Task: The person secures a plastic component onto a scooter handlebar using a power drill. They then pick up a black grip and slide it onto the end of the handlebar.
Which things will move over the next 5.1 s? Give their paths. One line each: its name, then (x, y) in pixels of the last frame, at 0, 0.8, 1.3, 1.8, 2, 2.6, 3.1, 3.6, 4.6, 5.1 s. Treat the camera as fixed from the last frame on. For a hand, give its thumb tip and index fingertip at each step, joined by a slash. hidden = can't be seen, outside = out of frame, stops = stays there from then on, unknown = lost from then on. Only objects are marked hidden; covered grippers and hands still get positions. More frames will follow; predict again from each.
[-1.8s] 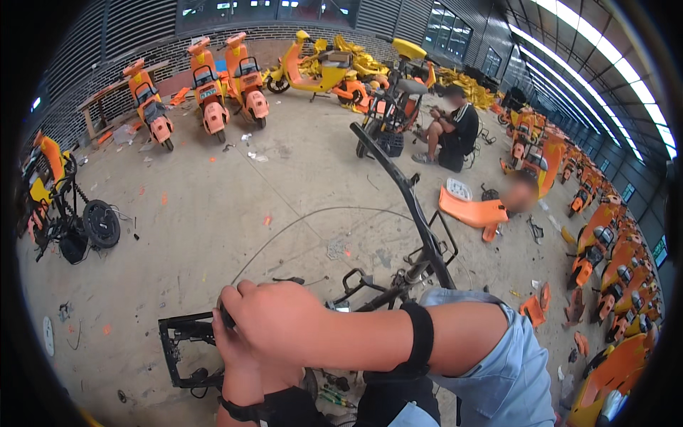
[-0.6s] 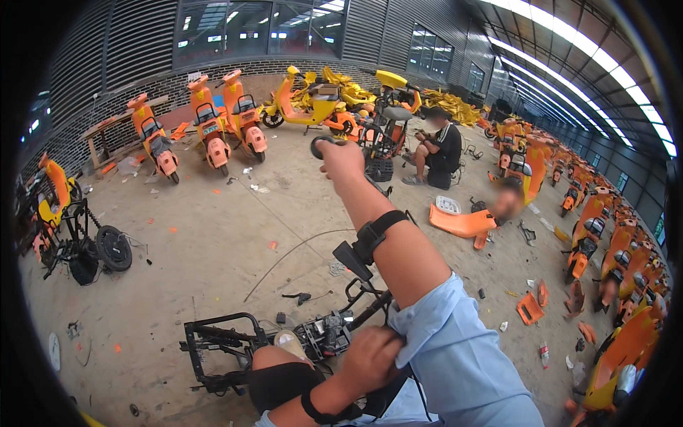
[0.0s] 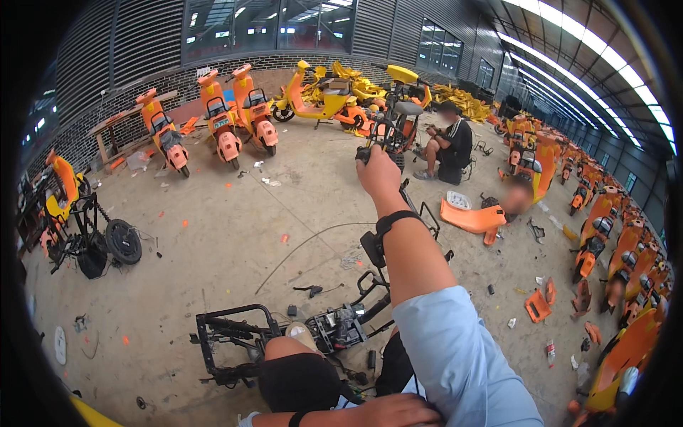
black ring-shaped plastic component: (364, 156) (376, 162) (301, 209) (297, 256) (296, 259) (292, 268) (296, 268) (299, 269) (293, 274) (297, 274)
left hand: outside/(432, 426) (423, 424)/(421, 416) (280, 260)/(280, 249) (280, 266)/(298, 252) (283, 271)/(298, 257) (281, 271)/(298, 258) (281, 274)/(297, 262) (284, 271)/(296, 259) (275, 273)/(291, 263) (280, 273)/(290, 262)
right hand: (361, 163)/(373, 156) (376, 149)/(385, 155) (304, 214)/(313, 203) (310, 263)/(313, 248) (308, 272)/(311, 256) (305, 269)/(309, 255) (314, 277)/(319, 265) (315, 279)/(323, 272) (310, 285)/(320, 275) (310, 287)/(321, 276)

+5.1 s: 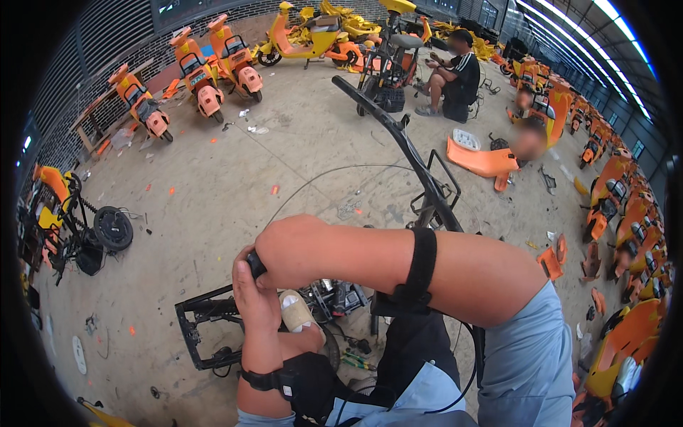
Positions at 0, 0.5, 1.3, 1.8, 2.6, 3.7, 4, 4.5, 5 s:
black ring-shaped plastic component: (256, 264) (257, 267) (257, 284) (246, 278) (230, 268) (248, 261) hidden hidden hidden
left hand: (235, 265)/(251, 244) (236, 266)/(253, 244) (236, 267)/(251, 245) (232, 264)/(252, 247) (220, 266)/(238, 237) (237, 258)/(257, 236) (234, 258)/(249, 237) (226, 268)/(236, 240) (223, 266)/(234, 239)
right hand: (271, 285)/(286, 266) (271, 285)/(283, 267) (283, 284)/(288, 278) (285, 293)/(281, 283) (257, 278)/(256, 248) (274, 268)/(269, 244) (254, 266)/(248, 248) (243, 267)/(240, 256) (246, 269)/(242, 257)

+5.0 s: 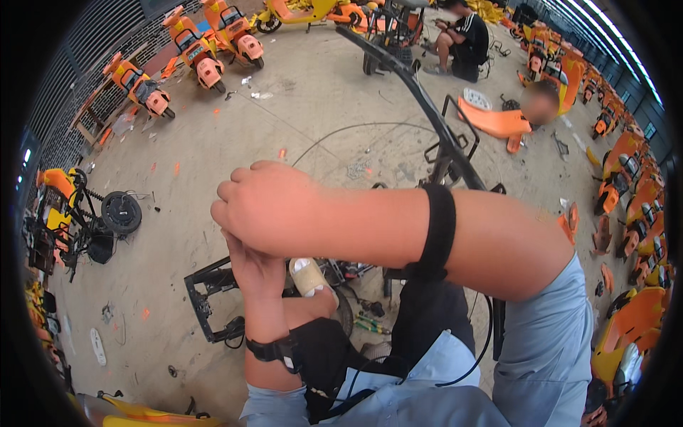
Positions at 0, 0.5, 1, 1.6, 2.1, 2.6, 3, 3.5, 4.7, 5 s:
black ring-shaped plastic component: hidden (232, 232) (227, 227) (242, 219) (256, 205) (254, 205) (262, 199) (245, 208) (239, 223) (242, 239)
left hand: (226, 233)/(237, 204) (220, 237)/(240, 203) (214, 242)/(236, 229) (225, 239)/(249, 210) (242, 228)/(278, 196) (237, 226)/(260, 202) (244, 213)/(265, 187) (224, 223)/(248, 197) (221, 232)/(234, 209) (220, 240)/(241, 216)
right hand: (249, 233)/(244, 221) (252, 232)/(245, 213) (248, 249)/(255, 216) (240, 238)/(265, 207) (260, 225)/(266, 187) (265, 224)/(267, 192) (270, 217)/(277, 189) (259, 226)/(252, 192) (249, 247)/(232, 206) (256, 256)/(227, 225)

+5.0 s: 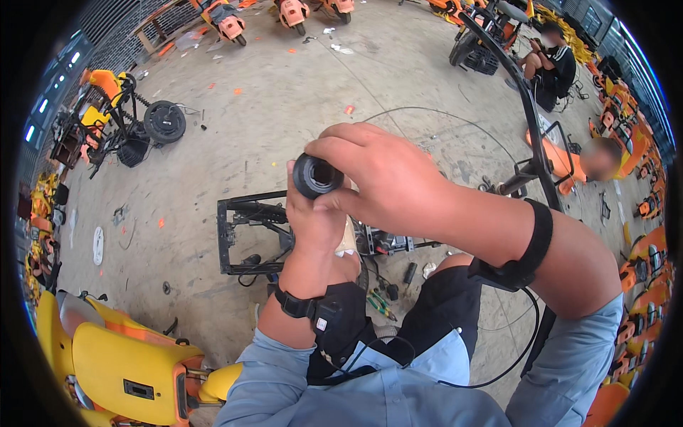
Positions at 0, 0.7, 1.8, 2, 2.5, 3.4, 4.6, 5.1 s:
black ring-shaped plastic component: (317, 175) (313, 189) (326, 183) (328, 183) (325, 188) hidden hidden (339, 161)
left hand: (286, 168)/(317, 152) (294, 163)/(318, 150) (295, 166)/(323, 168) (300, 168)/(328, 162) (302, 168)/(330, 157) (314, 159)/(330, 150) (329, 161)/(335, 147) (333, 150)/(337, 140)
right hand: (333, 199)/(315, 155) (339, 208)/(318, 176) (321, 217)/(350, 176) (324, 214)/(351, 175) (341, 209)/(349, 173) (348, 186)/(339, 161) (357, 180)/(352, 153) (359, 179)/(358, 143)

